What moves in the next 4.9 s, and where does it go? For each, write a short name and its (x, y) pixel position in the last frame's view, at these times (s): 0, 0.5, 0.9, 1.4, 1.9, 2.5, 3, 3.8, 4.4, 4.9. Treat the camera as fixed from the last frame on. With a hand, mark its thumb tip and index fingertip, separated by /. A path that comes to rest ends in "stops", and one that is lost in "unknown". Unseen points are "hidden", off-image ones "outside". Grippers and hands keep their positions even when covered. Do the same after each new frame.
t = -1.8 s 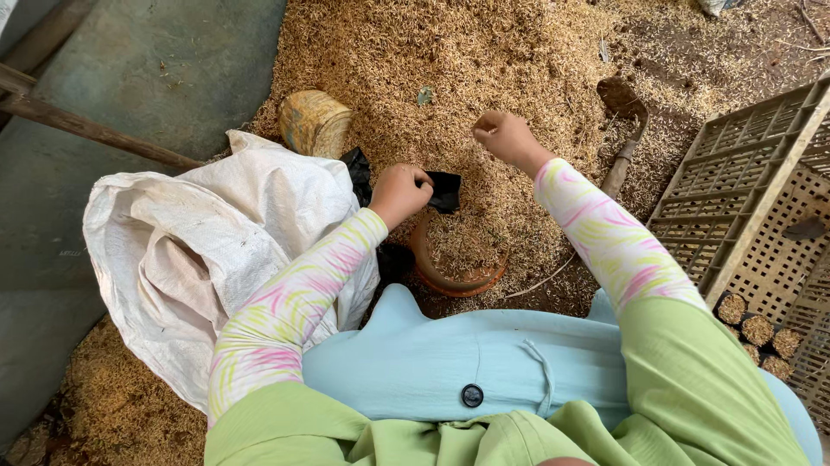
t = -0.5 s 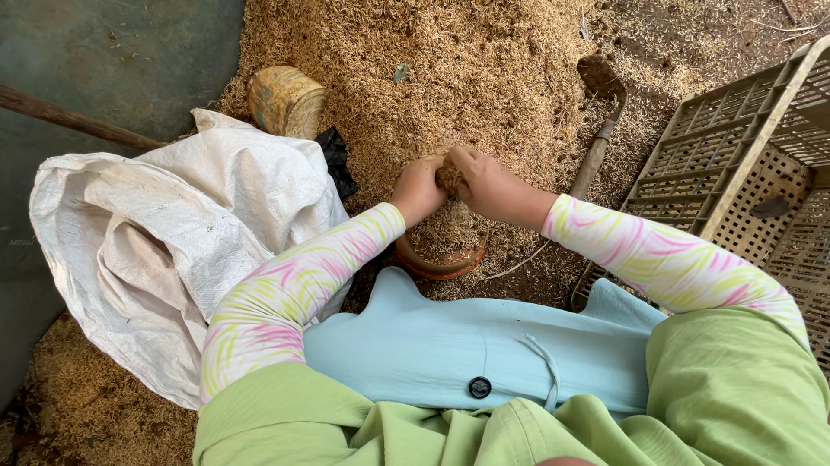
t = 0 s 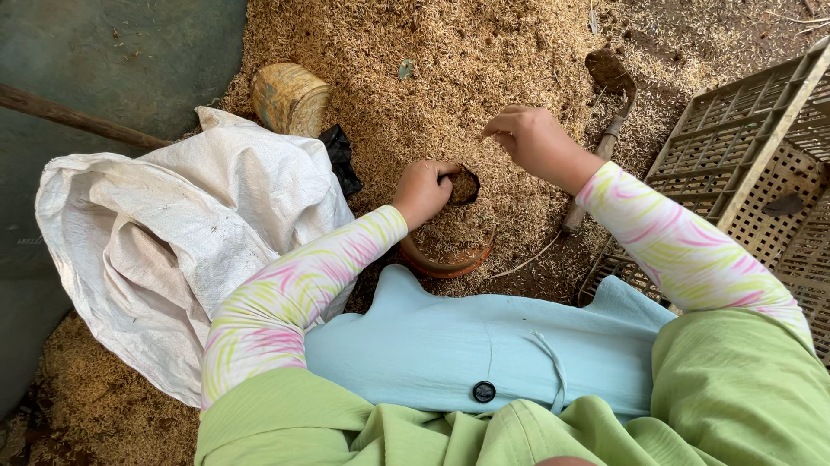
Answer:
small black plastic planting bag: (460, 186) (451, 186) (452, 192) (449, 183) (447, 185) (449, 186) (450, 184) (439, 194) stops
left hand: (449, 179)/(460, 167) (440, 183)/(453, 165) (436, 184)/(443, 177) (435, 180)/(445, 166) (433, 178)/(439, 170) (430, 188)/(442, 174) (431, 177)/(445, 167) (429, 184)/(441, 173) (438, 175)/(429, 167) (430, 173)/(428, 164)
right hand: (494, 139)/(482, 137) (471, 203)/(467, 203) (474, 146)/(460, 142) (447, 145)/(450, 119) (461, 178)/(444, 153) (474, 149)/(468, 150) (459, 155)/(458, 138) (461, 204)/(455, 206) (464, 162)/(462, 147) (456, 173)/(441, 157)

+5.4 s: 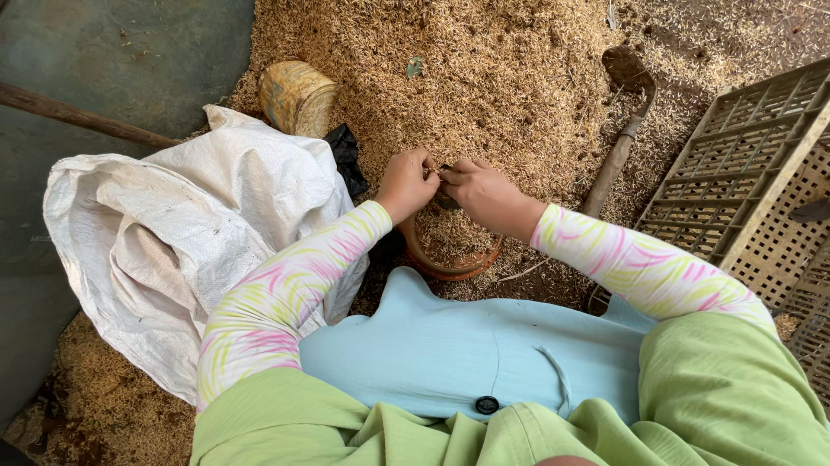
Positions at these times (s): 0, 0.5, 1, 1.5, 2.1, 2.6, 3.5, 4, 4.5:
left hand: (435, 174)/(428, 168) (437, 181)/(420, 179) (430, 180)/(426, 183) (432, 180)/(425, 186) (443, 197)/(448, 217) (436, 192)/(433, 204) (438, 177)/(422, 182) (436, 167)/(431, 165) (433, 169)/(425, 170)
right hand: (467, 199)/(444, 186) (484, 170)/(486, 160) (449, 175)/(439, 159) (464, 202)/(441, 189) (457, 197)/(446, 191) (447, 172)/(439, 162) (471, 163)/(470, 146) (455, 176)/(441, 163) (461, 195)/(439, 184)

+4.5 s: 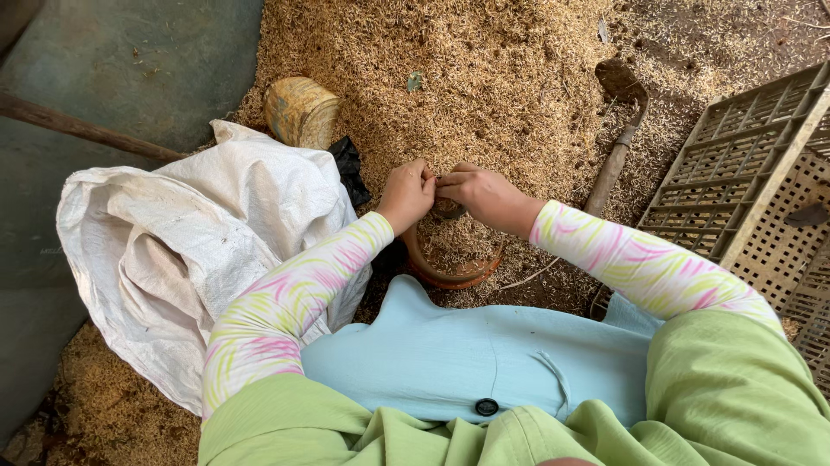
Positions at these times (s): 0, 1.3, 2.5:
right hand: (461, 204)/(439, 194) (464, 172)/(457, 162) (472, 163)/(463, 152)

